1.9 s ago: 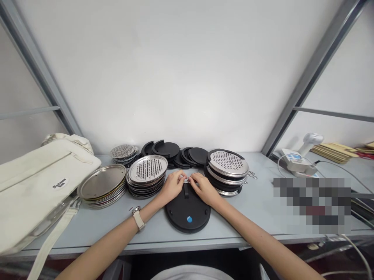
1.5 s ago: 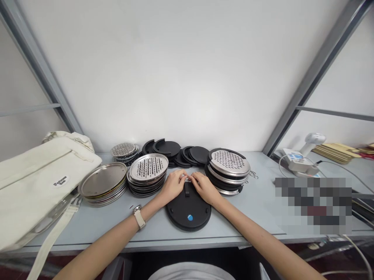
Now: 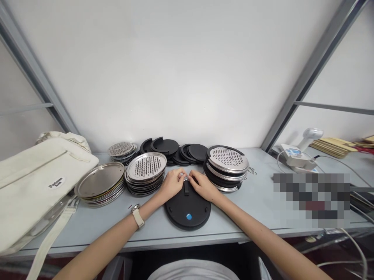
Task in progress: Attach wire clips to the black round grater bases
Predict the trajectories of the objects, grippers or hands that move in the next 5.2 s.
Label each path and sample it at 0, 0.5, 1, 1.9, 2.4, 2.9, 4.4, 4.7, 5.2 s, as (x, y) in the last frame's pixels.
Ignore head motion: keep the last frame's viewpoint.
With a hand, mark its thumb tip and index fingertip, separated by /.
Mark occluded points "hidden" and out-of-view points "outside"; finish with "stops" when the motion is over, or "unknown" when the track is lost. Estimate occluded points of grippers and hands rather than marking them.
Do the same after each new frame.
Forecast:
black round grater base: (188, 205) (187, 205) (188, 205) (187, 205) (187, 205) (188, 205) (187, 193) stops

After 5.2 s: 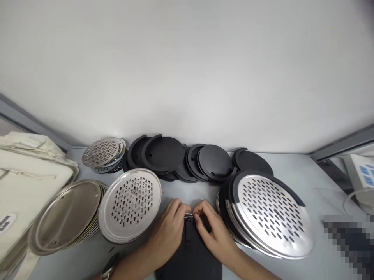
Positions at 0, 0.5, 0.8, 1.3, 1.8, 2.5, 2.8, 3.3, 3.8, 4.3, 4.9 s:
left hand: (180, 217)/(191, 218) (180, 215)/(191, 218) (181, 217)/(191, 222) (183, 216)/(191, 221) (183, 216)/(191, 220) (182, 218)/(190, 222) (183, 215)/(191, 217) (188, 222)/(194, 219) (185, 259)/(188, 227) (181, 242)/(188, 215) (193, 271)/(215, 250)

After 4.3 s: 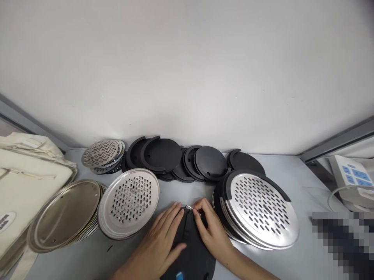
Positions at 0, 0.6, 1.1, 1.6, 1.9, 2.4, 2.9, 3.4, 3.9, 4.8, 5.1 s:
black round grater base: (184, 247) (183, 247) (178, 248) (179, 244) stops
left hand: (179, 239)/(185, 212) (190, 266)/(210, 244) (176, 266)/(196, 244) (191, 242)/(197, 235) (198, 244)/(198, 243) (197, 241)/(198, 242) (196, 239)/(198, 241) (194, 238)/(197, 239) (198, 245)/(194, 252) (201, 249)/(196, 252) (200, 249)/(197, 253)
right hand: (196, 211)/(195, 216) (198, 210)/(195, 213) (199, 209)/(195, 207) (196, 211)/(189, 210) (198, 209)/(194, 204) (195, 212)/(184, 205) (195, 212)/(185, 205) (194, 213)/(185, 206) (194, 213)/(186, 208) (196, 215)/(188, 211) (198, 217)/(189, 211)

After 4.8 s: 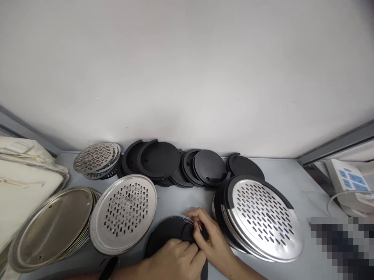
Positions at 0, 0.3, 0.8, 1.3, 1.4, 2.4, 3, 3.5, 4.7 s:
left hand: (201, 261)/(196, 264) (200, 262)/(197, 266) (199, 264)/(196, 266) (200, 266)/(197, 267) (200, 265)/(196, 266) (199, 265)/(197, 266) (199, 269)/(196, 268) stops

